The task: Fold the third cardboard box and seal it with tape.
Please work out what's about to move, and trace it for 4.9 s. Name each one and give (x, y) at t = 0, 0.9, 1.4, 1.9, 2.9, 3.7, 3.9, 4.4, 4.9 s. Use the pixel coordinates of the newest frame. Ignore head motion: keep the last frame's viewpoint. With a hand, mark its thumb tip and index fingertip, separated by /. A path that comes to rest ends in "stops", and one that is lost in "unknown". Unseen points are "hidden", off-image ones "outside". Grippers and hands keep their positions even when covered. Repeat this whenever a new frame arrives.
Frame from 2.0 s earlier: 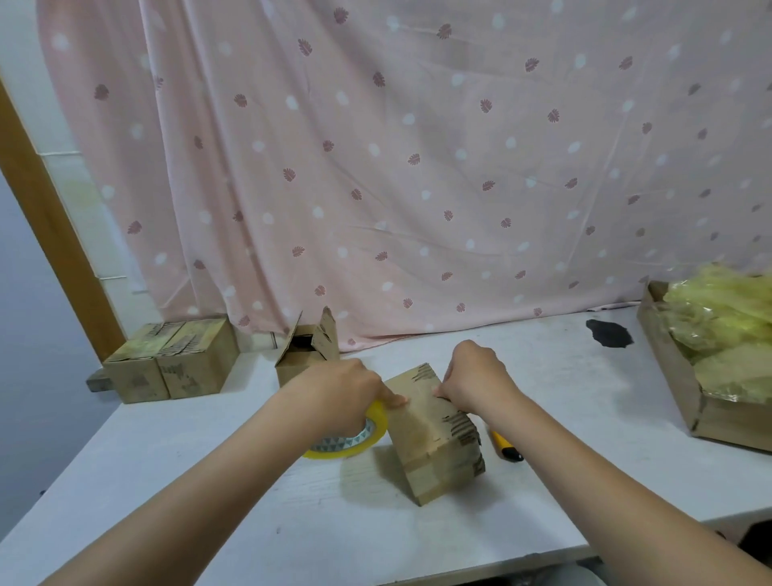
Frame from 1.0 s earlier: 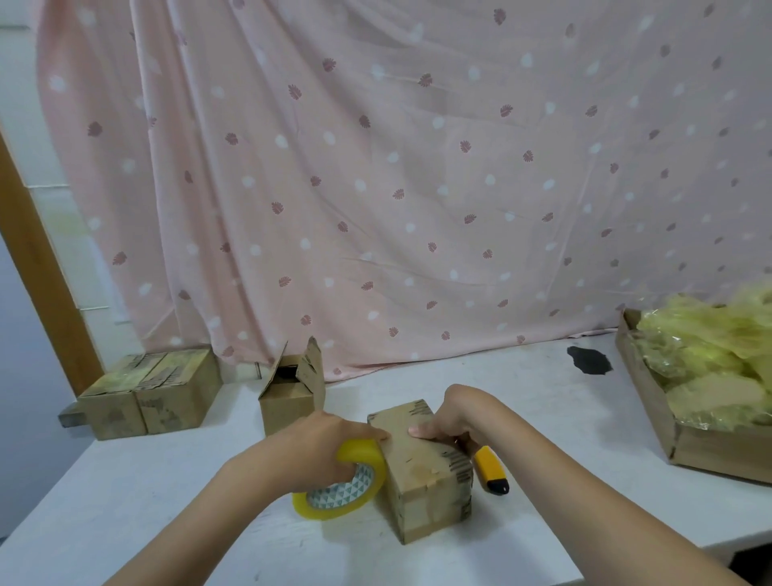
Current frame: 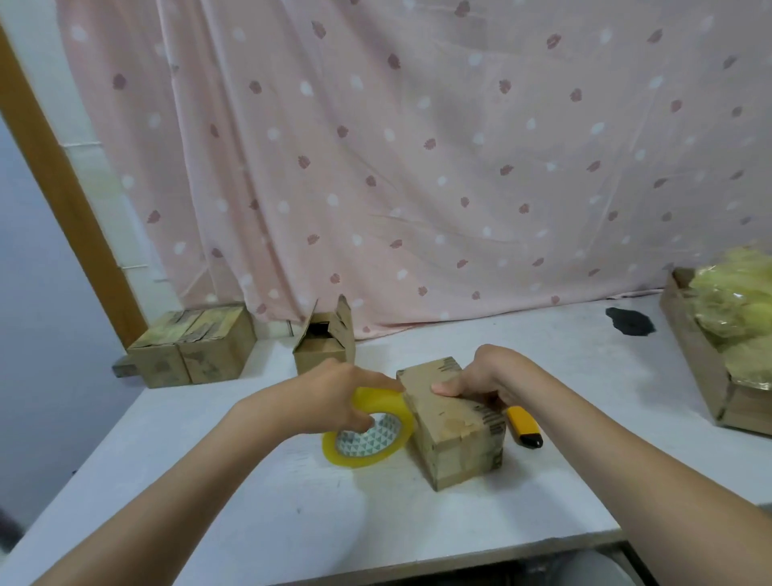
small closed cardboard box: (454, 423) (452, 427) (445, 412) (434, 415) (447, 424) (447, 424) (450, 423) (445, 418) (442, 414)
yellow roll of packing tape: (368, 429) (356, 439) (363, 423) (339, 424) (365, 425) (344, 436) (347, 437) (360, 429) (343, 424)
left hand: (370, 418)/(405, 383) (379, 414)/(409, 387) (346, 419)/(394, 374) (328, 416)/(391, 370) (364, 415)/(423, 377) (353, 426)/(408, 395) (360, 421)/(410, 392) (355, 428)/(388, 385) (344, 414)/(397, 379)
right hand: (434, 387)/(465, 388) (397, 386)/(438, 383) (411, 386)/(446, 376) (419, 382)/(446, 394) (430, 395)/(450, 400) (430, 389)/(465, 378) (418, 385)/(454, 368) (408, 386)/(443, 379) (421, 377)/(453, 380)

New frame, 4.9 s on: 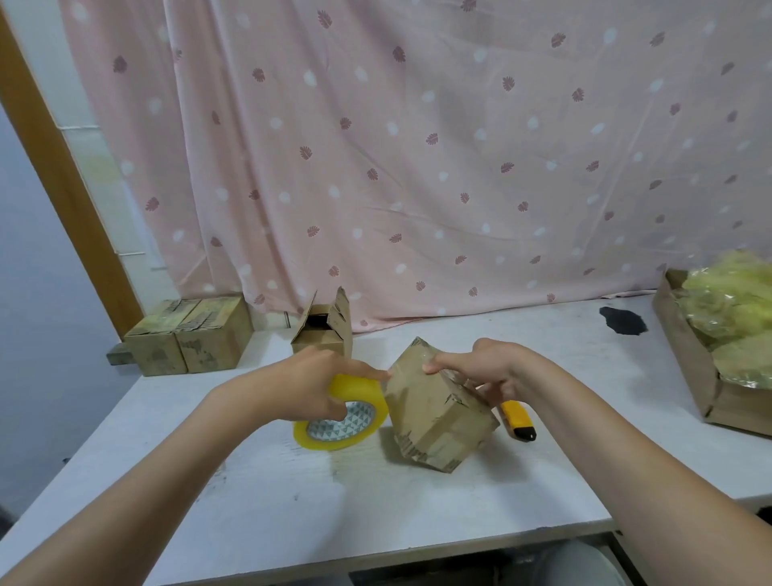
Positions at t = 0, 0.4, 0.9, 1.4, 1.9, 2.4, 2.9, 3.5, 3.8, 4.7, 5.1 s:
small closed cardboard box: (439, 406) (431, 409) (430, 419) (430, 415) (432, 417) (434, 419) (436, 410) (427, 412) (432, 413) (441, 417) (443, 416)
yellow roll of packing tape: (341, 413) (335, 420) (348, 424) (349, 421) (332, 423) (337, 423) (342, 413) (335, 428) (354, 422) (342, 427) (348, 428)
left hand: (343, 404)/(396, 370) (335, 404)/(406, 373) (350, 405)/(421, 377) (333, 416)/(389, 377) (332, 412)/(393, 387) (333, 417)/(391, 374) (338, 407)/(384, 369) (338, 413)/(401, 372) (359, 406)/(421, 371) (345, 419)/(400, 383) (357, 419)/(409, 388)
right hand: (420, 369)/(451, 373) (431, 377)/(449, 393) (419, 377)/(443, 379) (416, 387)/(442, 391) (418, 380)/(453, 372) (383, 392)/(418, 395) (411, 374)/(443, 376) (421, 380)/(437, 401) (442, 383)/(456, 391) (434, 396)/(447, 402) (431, 378)/(458, 366)

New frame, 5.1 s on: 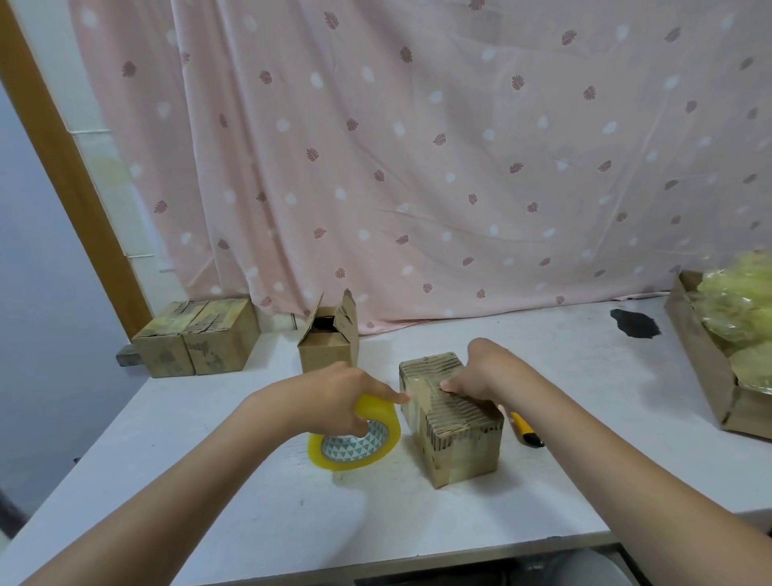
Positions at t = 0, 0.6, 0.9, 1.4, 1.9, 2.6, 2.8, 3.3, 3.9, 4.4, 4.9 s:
small closed cardboard box: (451, 420) (445, 414) (437, 418) (434, 422) (442, 422) (455, 424) (454, 428) (450, 428) (452, 432) (449, 417) (445, 419)
yellow roll of packing tape: (355, 433) (359, 417) (345, 415) (336, 434) (346, 419) (367, 400) (366, 419) (347, 438) (351, 436) (344, 421) (342, 434)
left hand: (364, 423)/(416, 393) (353, 416)/(391, 370) (344, 408)/(387, 378) (339, 416)/(403, 385) (355, 398)/(424, 385) (357, 394)/(414, 359) (356, 411)/(414, 375) (343, 423)/(411, 400) (353, 425)/(409, 389) (339, 421)/(391, 380) (335, 417)/(416, 379)
right hand: (439, 382)/(466, 370) (409, 382)/(447, 370) (415, 384)/(446, 384) (429, 391)/(443, 404) (447, 384)/(455, 392) (438, 394)/(463, 401) (448, 403)/(463, 408) (438, 396)/(470, 397) (401, 405)/(439, 387) (419, 384)/(456, 382) (441, 382)/(466, 406)

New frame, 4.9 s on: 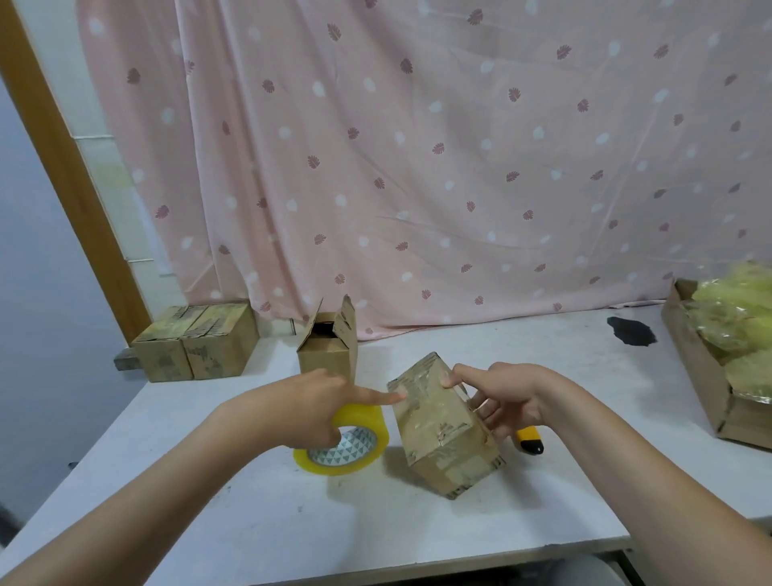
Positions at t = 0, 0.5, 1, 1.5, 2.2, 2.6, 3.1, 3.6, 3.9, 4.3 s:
small closed cardboard box: (444, 425) (455, 433) (440, 392) (432, 374) (438, 394) (438, 398) stops
yellow roll of packing tape: (341, 440) (375, 441) (371, 401) (370, 384) (355, 406) (356, 405) (360, 396) (348, 404) (339, 416) (354, 418)
left hand: (334, 423)/(415, 386) (367, 418)/(445, 388) (366, 379)/(430, 353) (378, 372)/(415, 326) (354, 391)/(413, 359) (360, 398)/(407, 356) (356, 394)/(392, 356) (342, 399)/(395, 359) (333, 402)/(399, 363) (346, 399)/(418, 368)
right hand: (440, 388)/(464, 412) (472, 397)/(478, 412) (431, 360)/(451, 376) (407, 344)/(438, 352) (411, 371)/(445, 371) (393, 367)/(439, 363) (409, 367)/(444, 363) (415, 367)/(446, 369) (423, 365)/(444, 378) (437, 367)/(444, 390)

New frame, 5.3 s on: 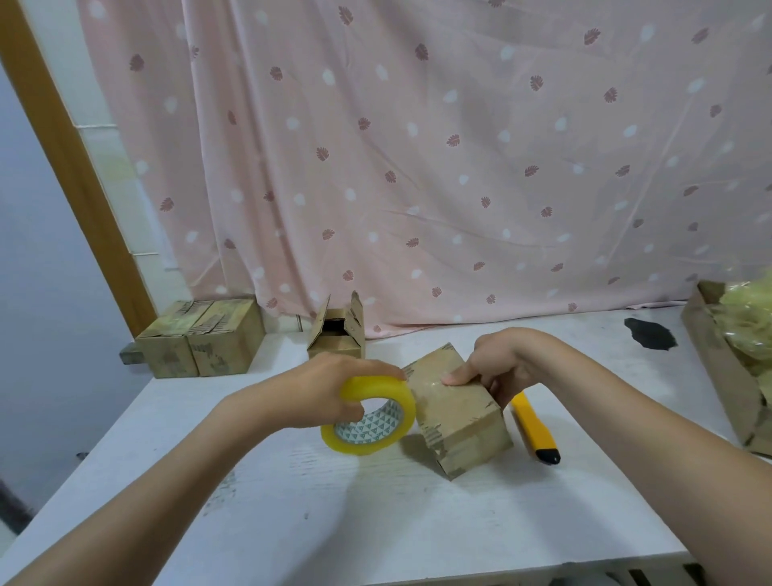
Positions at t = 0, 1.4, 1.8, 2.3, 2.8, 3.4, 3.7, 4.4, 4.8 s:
small closed cardboard box: (456, 411) (442, 418) (440, 413) (434, 416) (442, 420) (438, 420) (441, 420) (435, 411) (433, 415)
yellow roll of packing tape: (368, 414) (345, 424) (338, 416) (338, 427) (364, 428) (332, 434) (336, 434) (349, 421) (336, 423)
left hand: (358, 406)/(410, 371) (336, 419)/(395, 375) (335, 409)/(395, 375) (333, 415)/(409, 378) (358, 412)/(437, 382) (336, 423)/(399, 389) (346, 420)/(410, 390) (341, 412)/(383, 378) (334, 409)/(398, 375)
right hand: (442, 388)/(461, 393) (408, 378)/(423, 385) (419, 382)/(445, 388) (430, 387)/(443, 404) (427, 394)/(451, 400) (431, 403)/(447, 409) (427, 395)/(459, 394) (408, 382)/(442, 373) (427, 391)/(446, 387)

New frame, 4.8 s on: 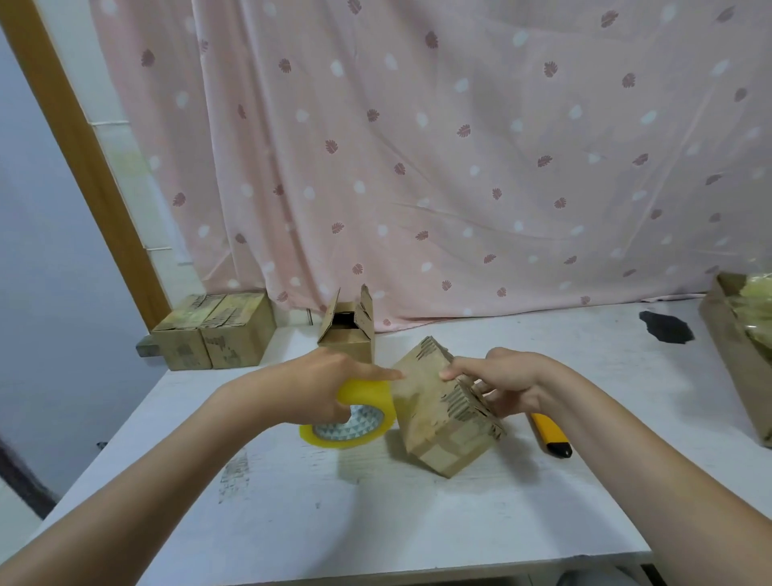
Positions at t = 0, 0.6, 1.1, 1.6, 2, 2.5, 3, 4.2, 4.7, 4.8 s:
small closed cardboard box: (444, 407) (450, 406) (453, 405) (451, 418) (451, 418) (449, 423) (453, 420) (446, 408) (459, 409) (465, 410)
yellow roll of packing tape: (347, 414) (358, 413) (362, 412) (360, 419) (355, 429) (356, 430) (348, 432) (358, 432) (384, 425) (389, 415)
left hand: (345, 401)/(409, 367) (354, 394)/(429, 372) (370, 401)/(430, 375) (355, 411)/(412, 381) (355, 419)/(419, 391) (362, 417)/(414, 379) (346, 424)/(398, 382) (355, 413)/(432, 377) (383, 411)/(448, 369) (380, 410)/(437, 363)
right hand: (438, 383)/(456, 379) (451, 380)/(472, 380) (417, 380)/(463, 377) (441, 402)/(468, 408) (437, 390)/(467, 390) (397, 391)/(434, 386) (410, 388)/(452, 374) (442, 375)/(453, 394) (441, 383)/(463, 386) (451, 388)/(468, 389)

